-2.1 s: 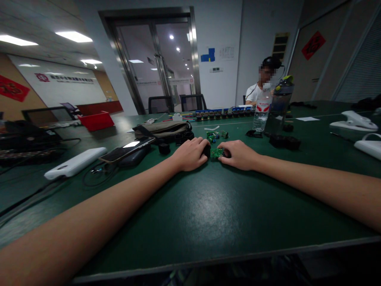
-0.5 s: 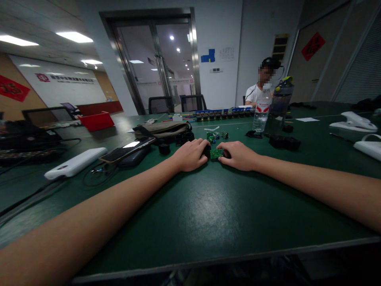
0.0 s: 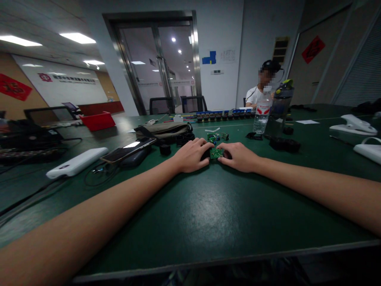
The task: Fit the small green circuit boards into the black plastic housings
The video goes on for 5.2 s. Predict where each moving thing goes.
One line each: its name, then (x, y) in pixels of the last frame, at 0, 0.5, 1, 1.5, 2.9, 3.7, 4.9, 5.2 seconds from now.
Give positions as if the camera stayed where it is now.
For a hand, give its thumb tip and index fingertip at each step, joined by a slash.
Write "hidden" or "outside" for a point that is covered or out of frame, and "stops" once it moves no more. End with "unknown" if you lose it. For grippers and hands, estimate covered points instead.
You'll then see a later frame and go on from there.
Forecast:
left hand: (210, 159)/(213, 148) (215, 162)/(213, 153) (215, 160)/(212, 153) stops

